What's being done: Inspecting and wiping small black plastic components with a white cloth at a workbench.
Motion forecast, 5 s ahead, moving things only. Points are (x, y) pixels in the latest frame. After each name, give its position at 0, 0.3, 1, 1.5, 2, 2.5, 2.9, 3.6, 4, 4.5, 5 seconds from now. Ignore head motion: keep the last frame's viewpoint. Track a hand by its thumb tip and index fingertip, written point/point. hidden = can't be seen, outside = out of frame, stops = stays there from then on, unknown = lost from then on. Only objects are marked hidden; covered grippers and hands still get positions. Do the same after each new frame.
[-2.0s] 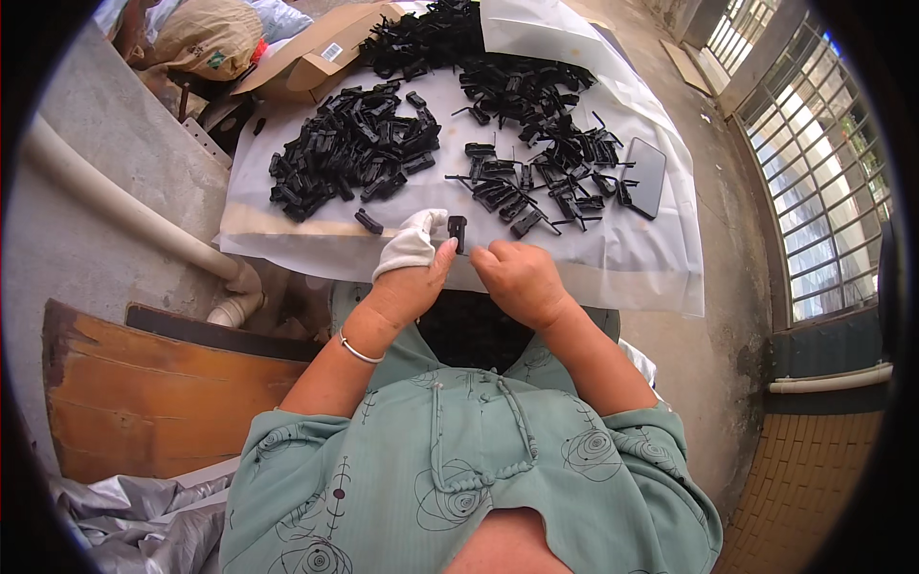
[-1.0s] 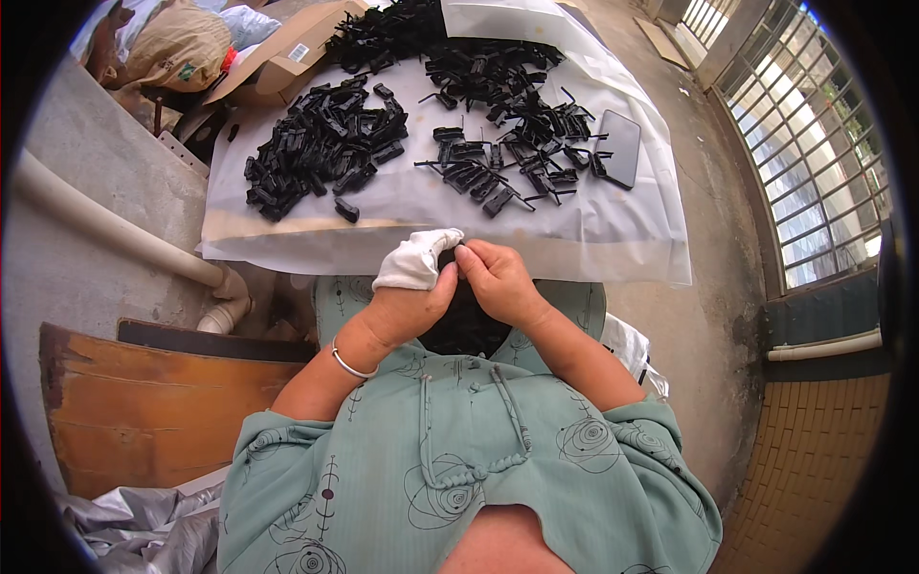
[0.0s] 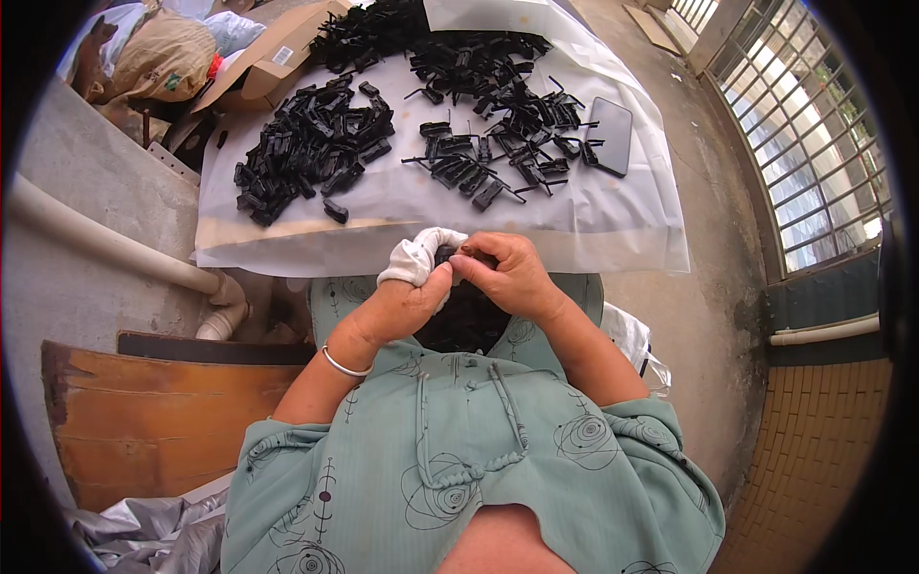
small black plastic component: (488, 192) (488, 192) (485, 192) (473, 200) (443, 207) (457, 246) (451, 239) (421, 220) (441, 242) (446, 241) (441, 234)
left hand: (451, 266)/(462, 246) (446, 263)/(456, 245) (385, 216)/(388, 172) (308, 107)/(313, 82) (451, 228)/(446, 199) (462, 259)/(470, 236) (453, 254)/(452, 232) (430, 229)/(433, 199) (446, 254)/(458, 238) (447, 255)/(456, 239) (447, 247)/(463, 229)
right hand: (456, 262)/(458, 261) (457, 256)/(467, 269) (518, 202)/(527, 199) (501, 224)/(506, 232) (458, 251)/(470, 255) (466, 235)/(480, 239) (458, 246)/(465, 260) (467, 252)/(469, 246) (459, 244)/(468, 251) (453, 248)/(456, 260) (499, 214)/(502, 227)

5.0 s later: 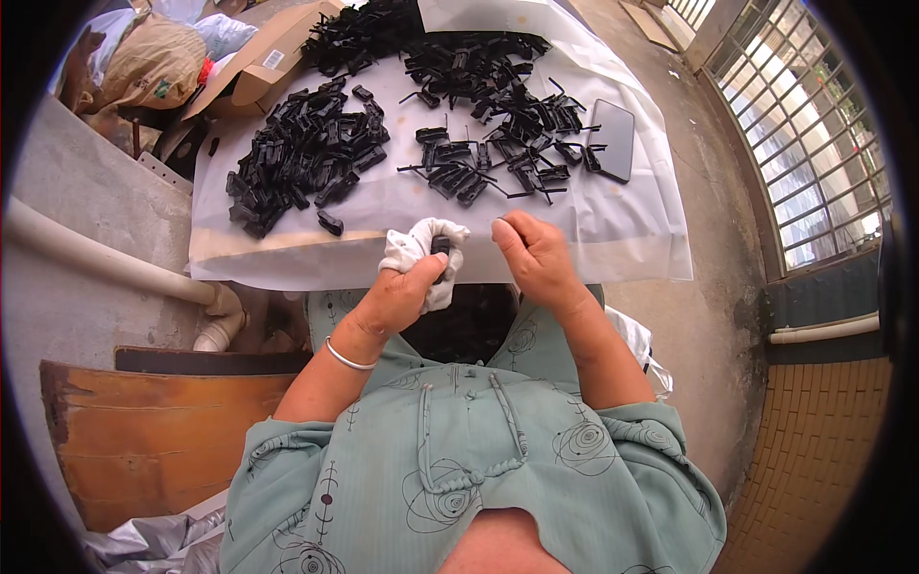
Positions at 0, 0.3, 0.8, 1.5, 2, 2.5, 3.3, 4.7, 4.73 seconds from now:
small black plastic component: (527, 177) (527, 177) (527, 177) (474, 207) (469, 240) (459, 243) (446, 243) (436, 226) (426, 214)
left hand: (445, 260)/(462, 241) (442, 262)/(457, 240) (454, 261)/(463, 243) (431, 216)/(443, 212) (459, 248)/(465, 230) (458, 253)/(458, 223) (444, 250)/(456, 223) (436, 236)/(442, 214) (427, 224)/(430, 198)
right hand: (499, 224)/(502, 236) (500, 233)/(503, 250) (457, 255)/(468, 265) (501, 232)/(503, 228) (462, 238)/(479, 241) (462, 246)/(469, 263) (465, 268)/(467, 255) (449, 231)/(459, 239) (450, 224)/(460, 231)

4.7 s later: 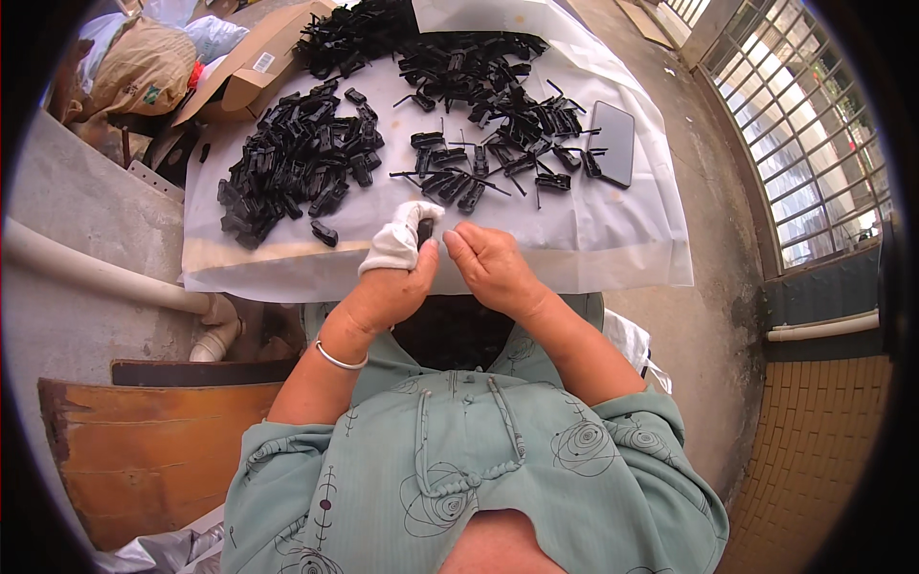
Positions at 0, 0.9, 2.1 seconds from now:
small black plastic component: (471, 197) (499, 206) (379, 184)
small black plastic component: (452, 188) (452, 188) (480, 205)
left hand: (426, 238)/(428, 210) (448, 252)/(449, 229) (384, 191)/(378, 188)
right hand: (450, 238)/(460, 244) (492, 209)/(497, 196) (487, 194)/(493, 201)

